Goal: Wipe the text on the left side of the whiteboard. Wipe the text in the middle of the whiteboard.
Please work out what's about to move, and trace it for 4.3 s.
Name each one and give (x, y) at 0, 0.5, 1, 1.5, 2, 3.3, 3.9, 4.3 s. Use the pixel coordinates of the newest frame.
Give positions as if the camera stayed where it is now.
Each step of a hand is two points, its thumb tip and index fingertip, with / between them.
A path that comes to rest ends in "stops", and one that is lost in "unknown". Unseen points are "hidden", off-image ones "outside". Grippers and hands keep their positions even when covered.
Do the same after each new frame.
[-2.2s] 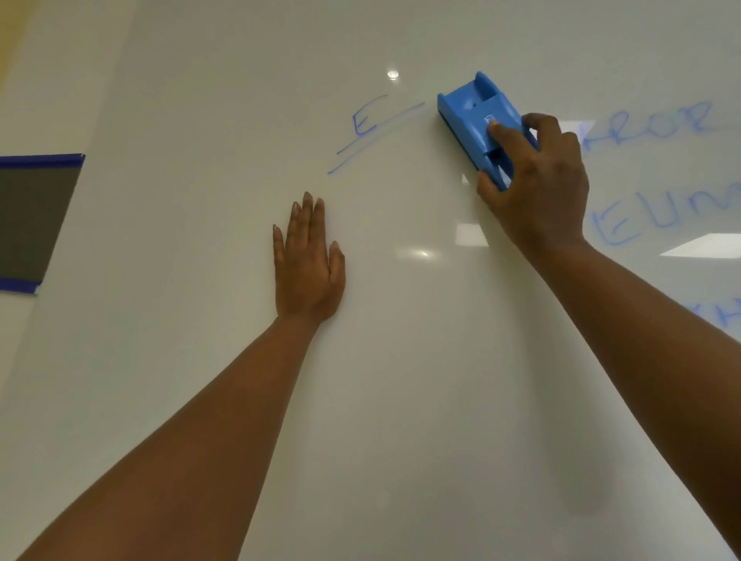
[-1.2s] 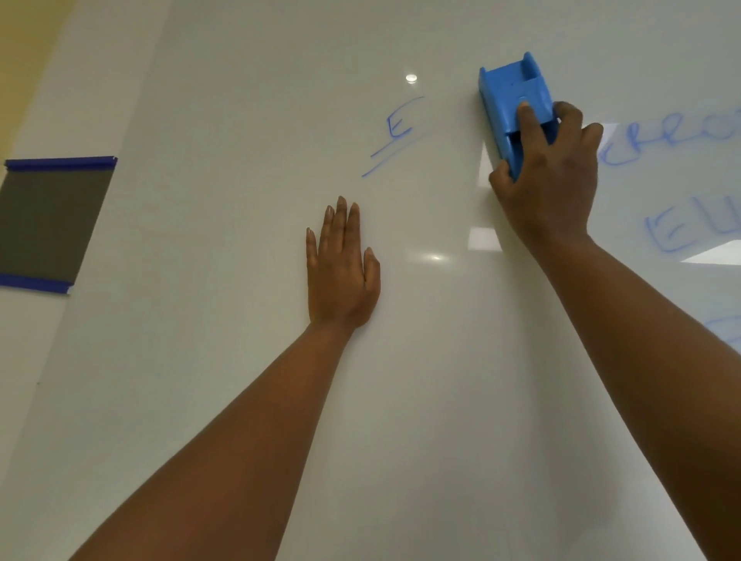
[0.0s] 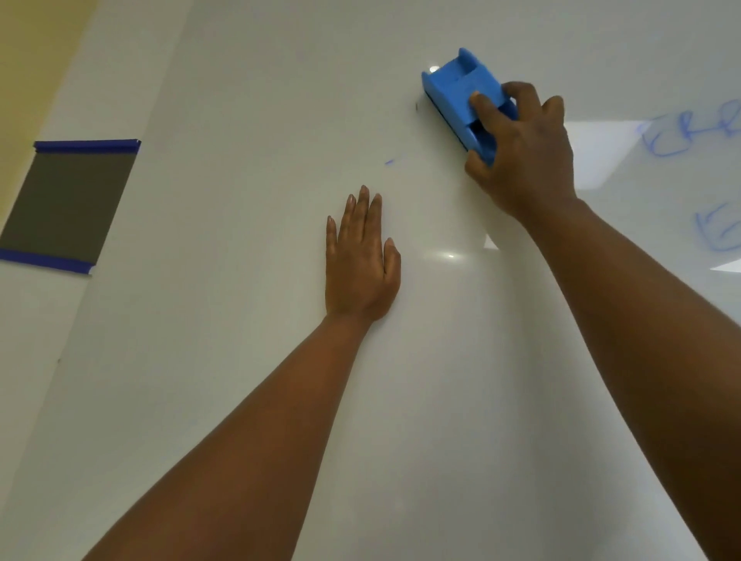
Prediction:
blue whiteboard eraser: (472, 105) (455, 110) (428, 161) (426, 156) (398, 136) (583, 210) outside (668, 130)
left hand: (384, 239)/(372, 191) (386, 240)/(373, 192) (381, 239)/(359, 187) (381, 241)/(359, 189) (381, 240)/(361, 189) (378, 238)/(355, 184) (563, 214)/(556, 154) (559, 215)/(551, 155)
right hand: (479, 148)/(485, 94) (464, 152)/(466, 97) (450, 201)/(438, 147) (447, 196)/(439, 143) (411, 175)/(405, 121) (591, 274)/(590, 207) outside (685, 186)/(689, 126)

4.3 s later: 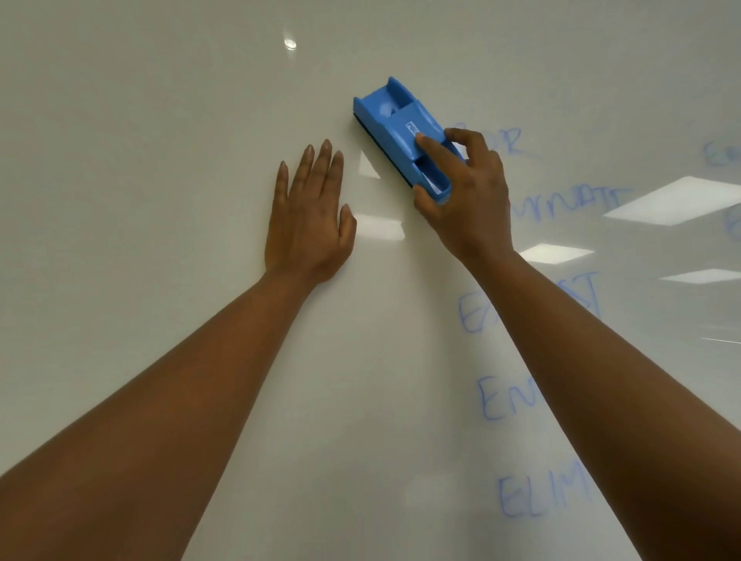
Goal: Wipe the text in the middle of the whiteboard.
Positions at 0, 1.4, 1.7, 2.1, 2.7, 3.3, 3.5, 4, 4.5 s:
blue whiteboard eraser: (410, 138) (495, 114) (456, 119) (506, 125) (495, 139) (571, 166) (620, 178) (519, 183) (529, 193)
left hand: (339, 201)/(332, 145) (341, 204)/(335, 149) (343, 206)/(335, 151) (340, 207)/(335, 153) (343, 208)/(336, 154) (347, 230)/(355, 180) (346, 247)/(355, 199) (345, 253)/(354, 207) (345, 254)/(353, 206)
right hand: (422, 186)/(423, 138) (490, 155)/(510, 108) (462, 167)/(473, 113) (493, 169)/(518, 120) (493, 188)/(510, 135) (549, 217)/(599, 167) (585, 227)/(650, 185) (516, 231)/(536, 179) (518, 238)/(543, 189)

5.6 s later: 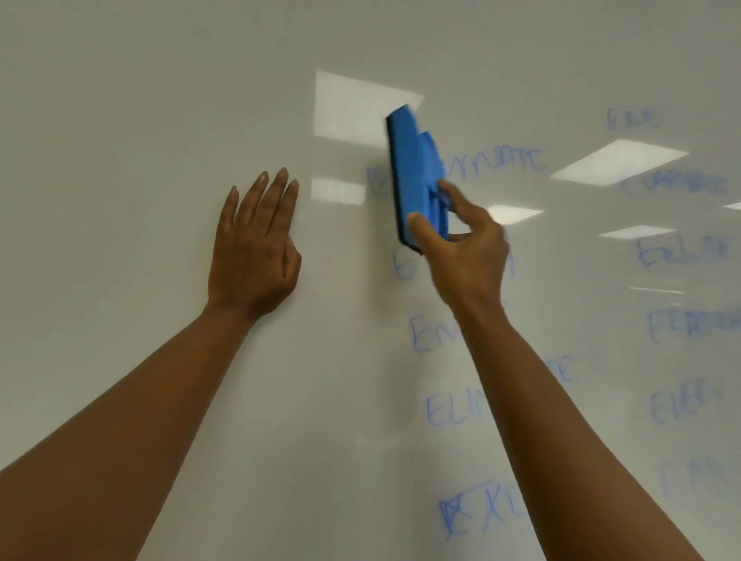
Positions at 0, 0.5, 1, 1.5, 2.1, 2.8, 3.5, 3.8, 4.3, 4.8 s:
blue whiteboard eraser: (418, 180) (518, 348) (482, 527) (467, 555) (492, 527) (475, 505) (482, 533) (530, 539) (561, 531) (588, 517)
left hand: (283, 238)/(287, 183) (336, 404)/(345, 344) (361, 404)/(369, 347) (362, 404)/(370, 346) (363, 405)/(370, 347) (361, 407)/(370, 350) (361, 412)/(370, 355) stops
right hand: (411, 213)/(440, 176) (493, 400)/(502, 350) (450, 556)/(505, 518) outside/(499, 533) (459, 551)/(518, 513) (443, 524)/(505, 491) (448, 556)/(509, 520) (492, 552)/(559, 530) (525, 543)/(596, 531) (557, 523)/(625, 523)

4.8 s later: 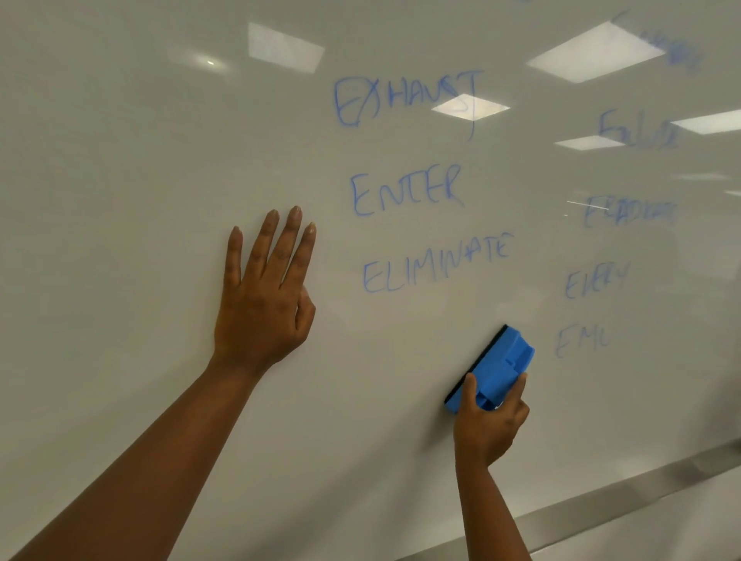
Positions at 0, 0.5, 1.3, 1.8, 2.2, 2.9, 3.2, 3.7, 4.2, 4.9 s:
blue whiteboard eraser: (494, 370) (485, 366) (496, 273) (511, 252) (490, 262) (464, 257) (440, 280) (394, 298) (385, 293) (401, 301)
left hand: (292, 279)/(303, 218) (295, 279)/(305, 219) (298, 236)/(303, 169) (298, 235)/(304, 170) (297, 236)/(303, 171) (297, 239)/(303, 174) (296, 242)/(304, 176) (299, 241)/(302, 176) stops
right hand: (469, 375)/(522, 373) (458, 374)/(515, 369) (469, 287)/(529, 271) (488, 263)/(549, 250) (464, 278)/(527, 258) (434, 275)/(498, 249) (414, 302)/(474, 267) (371, 327)/(425, 280) (365, 323)/(417, 274) (389, 327)/(433, 283)

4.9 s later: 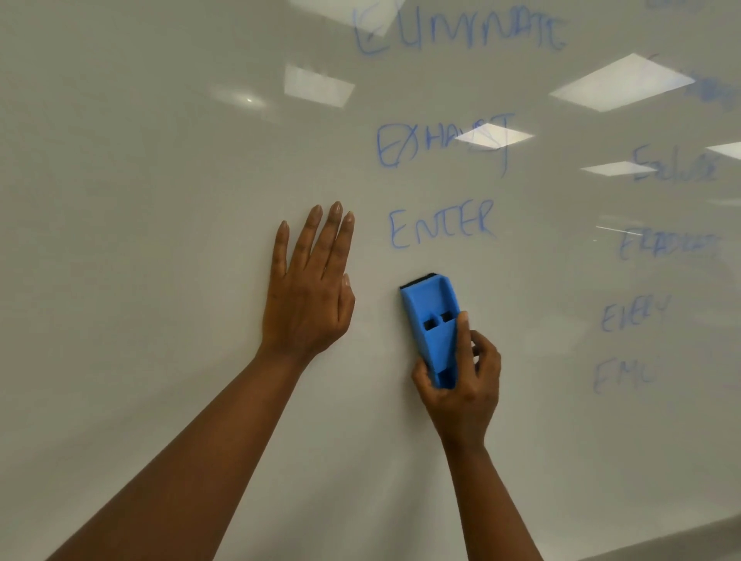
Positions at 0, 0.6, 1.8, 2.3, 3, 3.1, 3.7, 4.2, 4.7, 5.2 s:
blue whiteboard eraser: (435, 331) (392, 312) (407, 244) (439, 241) (431, 253) (432, 263) (447, 256) (458, 248) (486, 239) (480, 236)
left hand: (337, 270)/(341, 211) (338, 231)/(344, 165) (355, 229)/(343, 174) (350, 233)/(342, 175) (348, 235)/(342, 175) (348, 236)/(342, 176) stops
right hand: (422, 356)/(467, 314) (377, 340)/(425, 288) (391, 279)/(440, 223) (414, 269)/(470, 224) (411, 282)/(463, 234) (416, 294)/(464, 246) (428, 286)/(478, 239) (435, 278)/(490, 233) (461, 262)/(523, 226) (453, 258)/(515, 225)

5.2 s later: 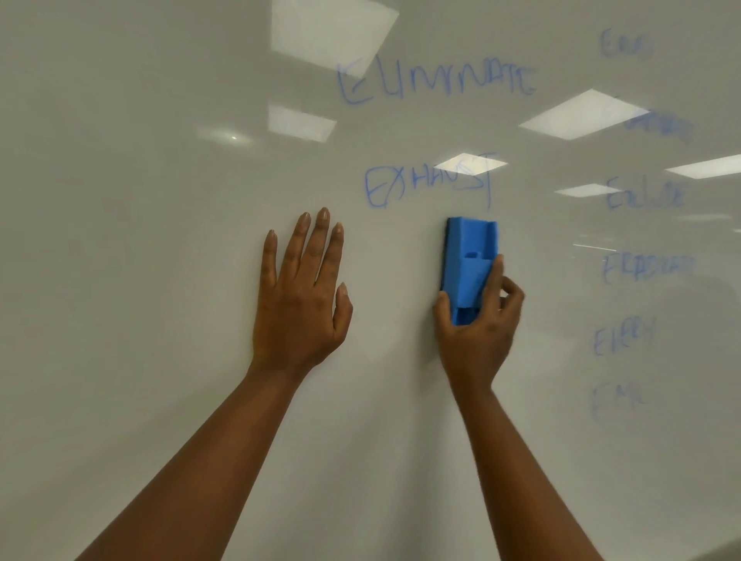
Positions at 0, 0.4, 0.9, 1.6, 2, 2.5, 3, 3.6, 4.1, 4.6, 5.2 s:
blue whiteboard eraser: (469, 270) (432, 319) (399, 345) (325, 348) (280, 439) (527, 382) (450, 411) (447, 392) (414, 318) (482, 268) (488, 187)
left hand: (336, 279)/(331, 223) (334, 280)/(331, 225) (324, 290)/(329, 231) (182, 275)/(201, 217) (245, 315)/(243, 248) (281, 331)/(285, 268) (285, 333)/(291, 270) (283, 336)/(291, 274) (285, 323)/(289, 267) (303, 172)/(305, 100) (314, 173)/(305, 107)
right hand: (443, 292)/(502, 258) (418, 347)/(468, 304) (384, 375)/(433, 332) (311, 380)/(359, 337) (300, 464)/(309, 411) (500, 400)/(556, 382) (420, 426)/(474, 413) (426, 416)/(472, 390) (380, 347)/(435, 316) (449, 292)/(510, 265) (459, 211)/(514, 176)

